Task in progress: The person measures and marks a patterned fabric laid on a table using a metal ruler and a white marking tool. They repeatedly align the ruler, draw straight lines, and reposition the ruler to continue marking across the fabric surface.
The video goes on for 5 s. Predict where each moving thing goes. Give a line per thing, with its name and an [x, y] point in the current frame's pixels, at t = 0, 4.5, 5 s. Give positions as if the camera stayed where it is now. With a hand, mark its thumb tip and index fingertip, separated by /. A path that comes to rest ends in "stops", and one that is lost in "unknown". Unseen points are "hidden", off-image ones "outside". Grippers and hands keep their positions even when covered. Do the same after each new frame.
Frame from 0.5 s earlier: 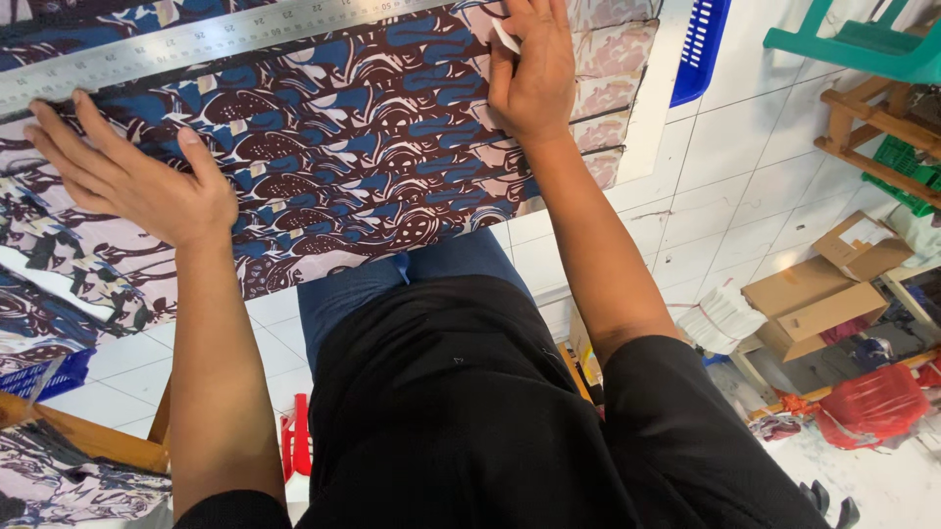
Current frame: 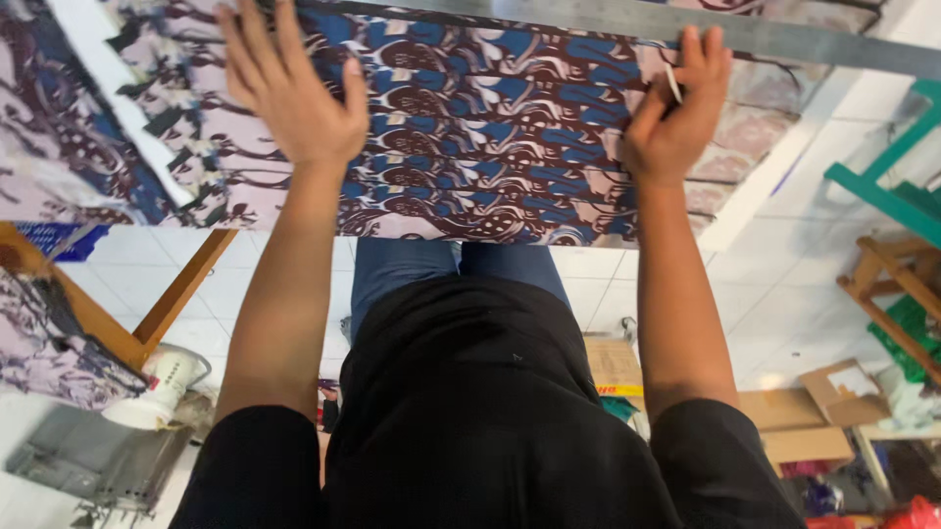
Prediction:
long metal ruler: [515, 7] outside outside
left hand: [344, 59]/outside [455, 6]/outside [448, 12]/outside

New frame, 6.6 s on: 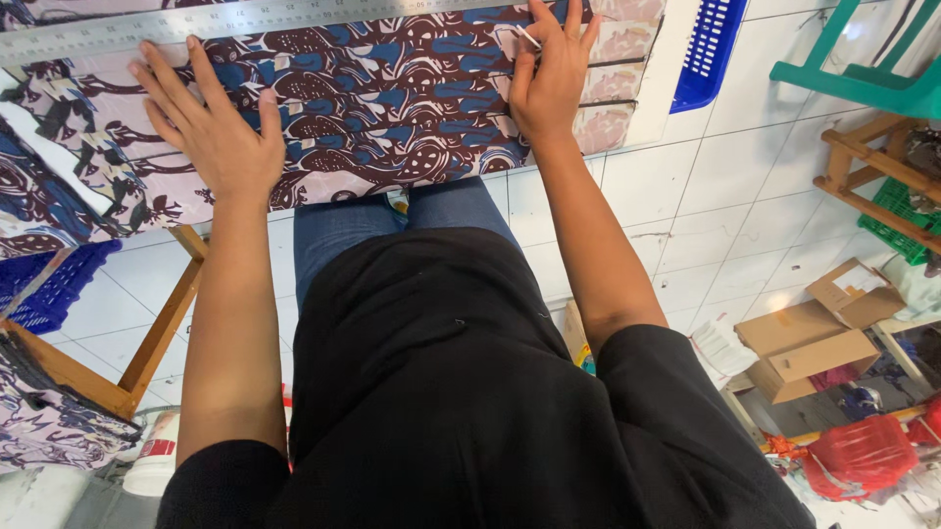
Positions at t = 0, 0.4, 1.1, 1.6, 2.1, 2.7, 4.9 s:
long metal ruler: [324, 9] [236, 20] [166, 31] outside outside outside outside
left hand: [263, 109]/[191, 50] [259, 109]/[188, 49] [256, 107]/[183, 52] [248, 86]/[174, 51] [246, 91]/[174, 53] [259, 94]/[185, 42] [334, 16]/[180, 15]
right hand: [528, 44]/[529, 28] [529, 37]/[532, 30] [524, 35]/[525, 33] [514, 27]/[515, 18] [514, 24]/[515, 4] [526, 36]/[526, 28] unknown

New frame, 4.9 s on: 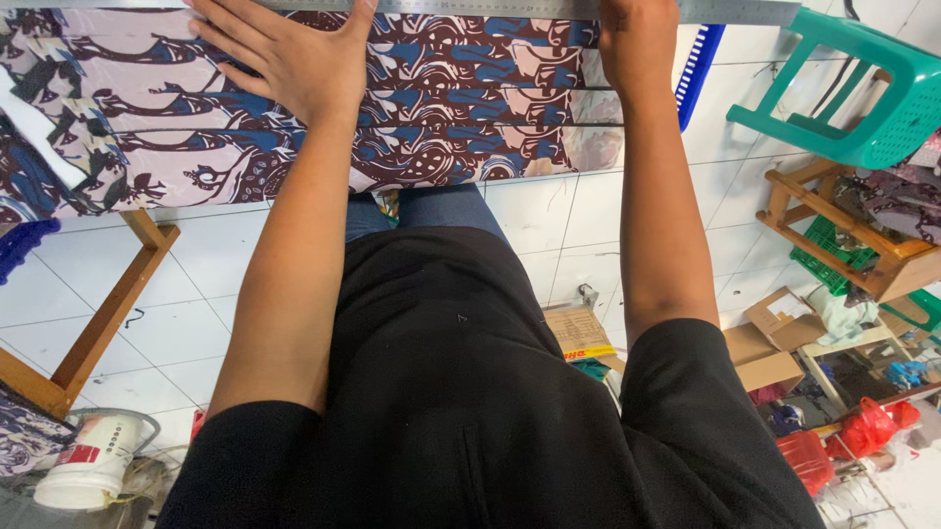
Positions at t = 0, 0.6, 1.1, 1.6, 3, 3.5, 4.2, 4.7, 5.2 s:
long metal ruler: [412, 4] outside outside outside [381, 4] [371, 6] [371, 51] [386, 26] [386, 21]
left hand: [362, 20]/outside outside [307, 1]/outside outside [326, 9]/outside [325, 3]/outside [304, 65]/[296, 31] [295, 80]/[238, 23] [300, 93]/[220, 26]

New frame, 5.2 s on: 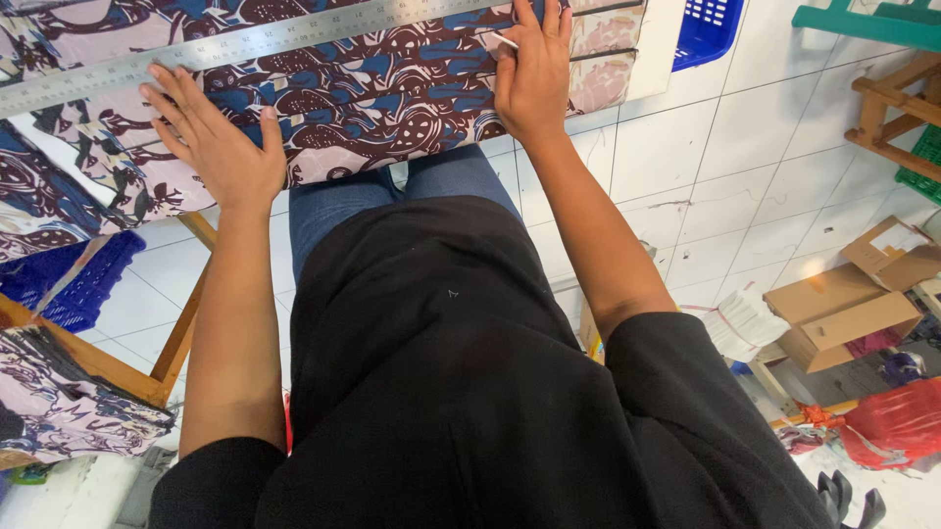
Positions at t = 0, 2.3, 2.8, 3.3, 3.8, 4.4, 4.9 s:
long metal ruler: [324, 26] [143, 34] [142, 29] [108, 54] outside outside outside
white tailor's chalk: [506, 41] hidden hidden [509, 22] [494, 17] [497, 16] [501, 13]
left hand: [267, 119]/[175, 74] [252, 96]/[147, 50] [249, 101]/[156, 62] [259, 96]/[161, 61] [250, 90]/[175, 71] [253, 91]/[170, 73] [261, 88]/[164, 58]

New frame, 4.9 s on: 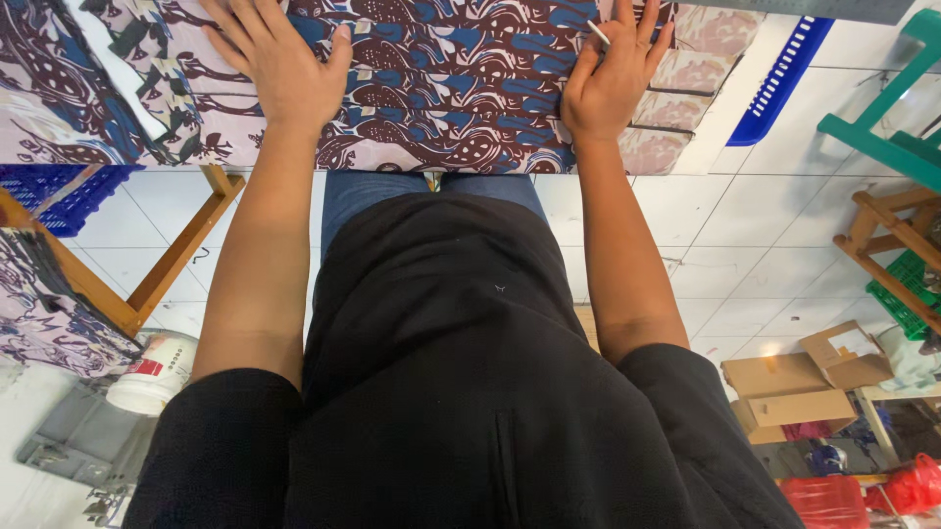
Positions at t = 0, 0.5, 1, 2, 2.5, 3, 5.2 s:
long metal ruler: [750, 3] outside outside outside [298, 5] outside outside
left hand: [339, 36]/outside [359, 18]/outside outside outside outside outside outside
right hand: [593, 41]/[595, 33] [593, 42]/[601, 26] [589, 33]/[595, 26] outside outside outside unknown

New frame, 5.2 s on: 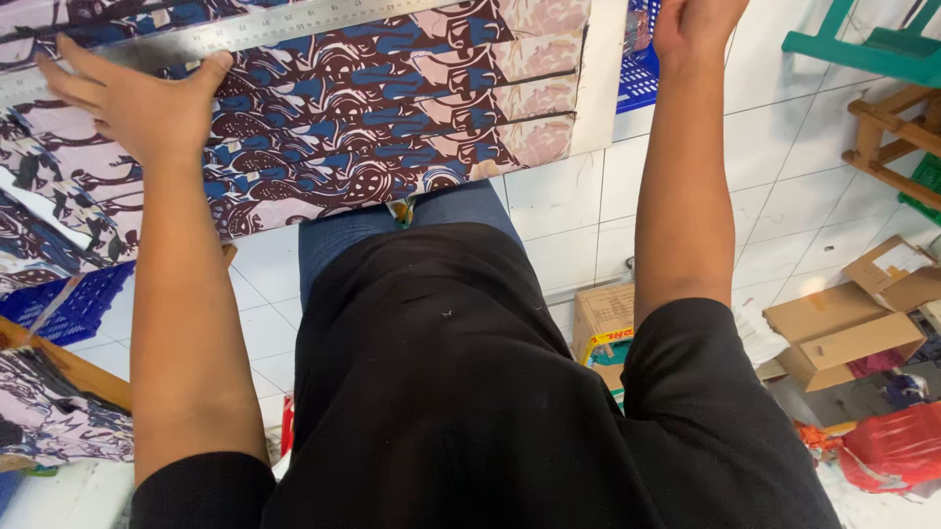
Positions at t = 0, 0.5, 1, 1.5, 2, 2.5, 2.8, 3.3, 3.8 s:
long metal ruler: [294, 21] [327, 45] [311, 70] [299, 52] [228, 49] [294, 39] [307, 57] [328, 22] [312, 66]
white tailor's chalk: hidden hidden hidden [518, 52] [508, 45] [498, 38] [486, 53] [463, 33] [462, 40]
left hand: [216, 74]/[68, 31] [230, 94]/[203, 58] [241, 109]/[215, 83] [222, 141]/[146, 97] [219, 140]/[139, 94] [212, 137]/[125, 93] [194, 157]/[111, 116] unknown

